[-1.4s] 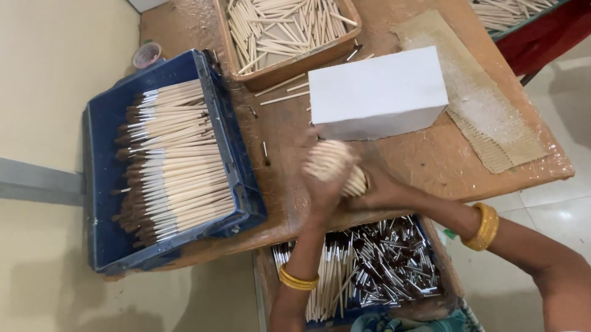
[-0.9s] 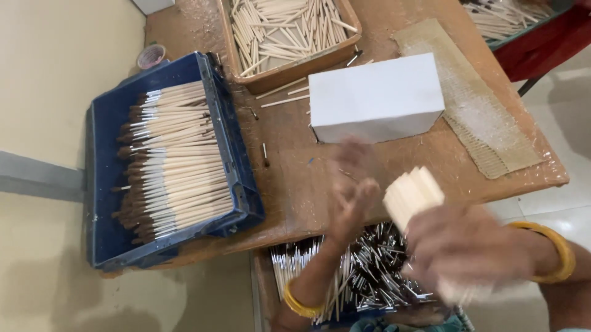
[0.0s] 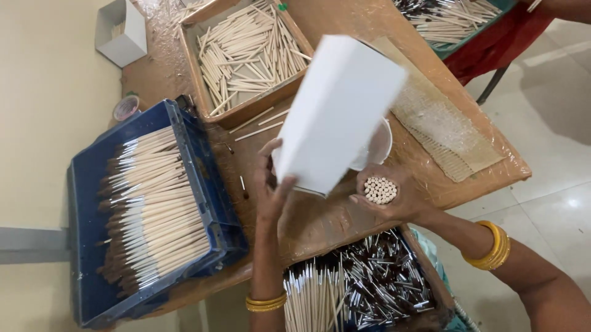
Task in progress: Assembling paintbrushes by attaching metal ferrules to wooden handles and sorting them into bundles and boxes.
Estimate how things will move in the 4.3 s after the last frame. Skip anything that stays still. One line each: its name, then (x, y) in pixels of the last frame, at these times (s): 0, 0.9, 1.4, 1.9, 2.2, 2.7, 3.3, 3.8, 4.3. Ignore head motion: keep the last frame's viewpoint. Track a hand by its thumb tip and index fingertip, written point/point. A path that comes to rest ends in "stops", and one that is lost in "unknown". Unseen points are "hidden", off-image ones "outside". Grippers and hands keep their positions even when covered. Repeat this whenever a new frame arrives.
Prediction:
bundle of wooden handles: (380, 191) (337, 124) (363, 101) (380, 91) (343, 127) (377, 105) (475, 66) (450, 101) (455, 95)
white cardboard box: (337, 113) (258, 105) (274, 104) (268, 103) (277, 103) (288, 104) (294, 111) (343, 128) (336, 145)
left hand: (304, 181)/(284, 145) (240, 164)/(263, 143) (254, 158)/(279, 144) (251, 163)/(266, 150) (258, 164)/(280, 146) (263, 162)/(291, 162) (272, 175)/(255, 155) (341, 186)/(315, 148) (464, 206)/(463, 164)
right hand: (355, 200)/(360, 191) (316, 135)/(321, 124) (361, 78)/(368, 72) (377, 65)/(387, 62) (322, 139)/(327, 130) (382, 78)/(386, 76) (472, 43)/(470, 54) (422, 100)/(436, 91) (433, 101)/(444, 96)

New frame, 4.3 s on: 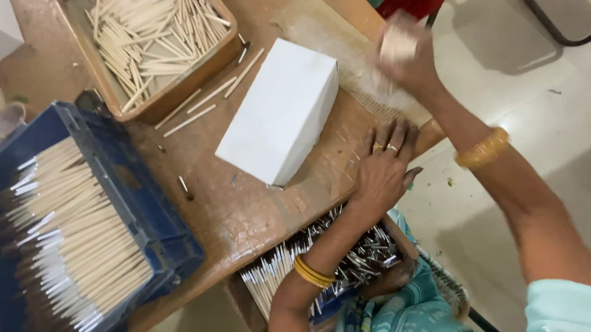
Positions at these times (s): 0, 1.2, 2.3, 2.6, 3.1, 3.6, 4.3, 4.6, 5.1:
bundle of wooden handles: (395, 53) (323, 261) (277, 287) (284, 292) (295, 282) (277, 290) (278, 291) (299, 285) (276, 296)
metal ferrule with bristles: hidden hidden (295, 221) (295, 248) (299, 243) hidden hidden hidden hidden
single wooden handle: hidden hidden hidden (302, 285) (305, 269) hidden hidden hidden hidden
left hand: (419, 172)/(413, 128) (303, 271)/(342, 240) (300, 292)/(294, 281) (306, 298)/(299, 284) (311, 293)/(301, 278) (298, 291)/(288, 283) (301, 296)/(295, 281) (302, 291)/(292, 280) (295, 295)/(287, 289)
right hand: (373, 64)/(384, 56) (326, 295)/(335, 294) (293, 221)/(292, 216) (298, 239)/(297, 240) (298, 251)/(299, 250) (303, 186)/(286, 178) (294, 236)/(295, 239) (295, 242)/(301, 246) (299, 194)/(285, 186)

